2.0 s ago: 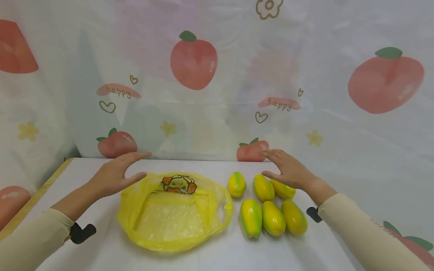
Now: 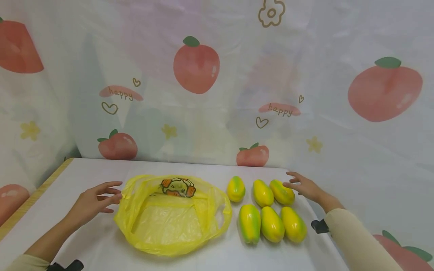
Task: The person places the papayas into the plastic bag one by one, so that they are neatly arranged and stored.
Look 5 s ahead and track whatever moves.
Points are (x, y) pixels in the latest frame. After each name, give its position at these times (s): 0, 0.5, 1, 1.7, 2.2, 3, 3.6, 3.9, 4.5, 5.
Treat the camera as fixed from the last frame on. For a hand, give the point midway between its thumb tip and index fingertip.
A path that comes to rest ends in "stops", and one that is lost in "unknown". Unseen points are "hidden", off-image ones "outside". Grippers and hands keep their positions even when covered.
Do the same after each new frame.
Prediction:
yellow-green papaya: (283, 193) (283, 193) (283, 193) (283, 192) (283, 193) (285, 190) (284, 187) (283, 186) (278, 187) (270, 188)

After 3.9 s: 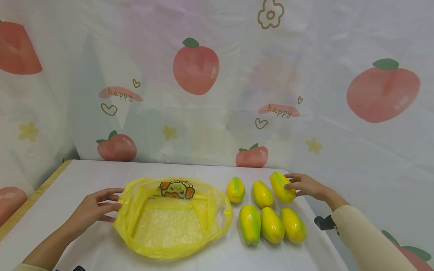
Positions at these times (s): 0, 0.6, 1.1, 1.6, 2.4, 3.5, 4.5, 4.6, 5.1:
yellow-green papaya: (282, 187) (277, 188) (269, 189) (262, 190) (252, 194) (241, 198) (227, 206) (226, 206) (218, 206)
right hand: (290, 182) (284, 181) (276, 182) (270, 185) (261, 188) (250, 191) (238, 197) (236, 198) (230, 199)

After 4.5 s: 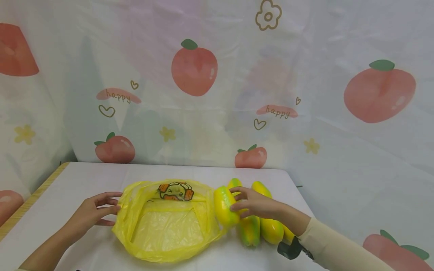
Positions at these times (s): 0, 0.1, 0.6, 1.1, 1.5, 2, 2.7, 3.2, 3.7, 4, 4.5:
yellow-green papaya: (227, 207) (225, 208) (217, 208) (208, 211) (201, 215) (192, 222) (178, 230) (168, 233) (161, 233) (159, 234) (153, 234)
right hand: (237, 198) (236, 199) (229, 200) (220, 204) (213, 208) (204, 213) (192, 222) (182, 225) (175, 225) (173, 225) (167, 225)

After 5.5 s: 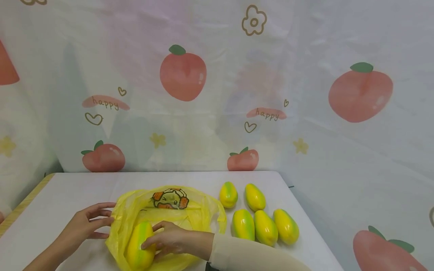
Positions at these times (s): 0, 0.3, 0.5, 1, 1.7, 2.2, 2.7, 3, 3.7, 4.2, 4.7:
right hand: (156, 237) (156, 237) (156, 237) (162, 230) (207, 183) (246, 166) (263, 171) (266, 177) (263, 186) (263, 191) (263, 192)

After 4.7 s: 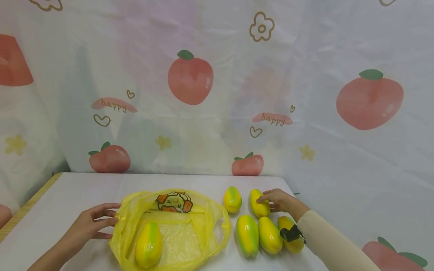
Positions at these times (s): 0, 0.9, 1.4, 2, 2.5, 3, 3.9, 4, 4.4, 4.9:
yellow-green papaya: (260, 203) (260, 200) (259, 198) (257, 199) (251, 201) (246, 201) (231, 199) (229, 199) (218, 199) (209, 202)
right hand: (268, 197) (269, 195) (269, 193) (267, 193) (262, 195) (257, 195) (243, 193) (240, 193) (230, 194) (220, 195)

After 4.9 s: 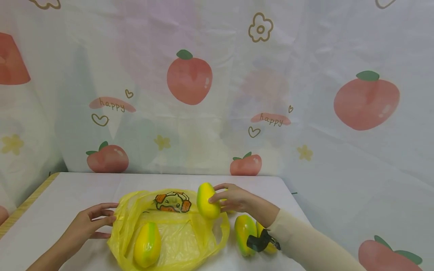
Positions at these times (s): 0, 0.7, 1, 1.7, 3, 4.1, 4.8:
yellow-green papaya: (208, 201) (196, 204) (191, 206) (178, 209) (166, 210) (159, 214) (157, 215)
right hand: (219, 195) (207, 198) (201, 200) (189, 203) (179, 202) (171, 205) (170, 206)

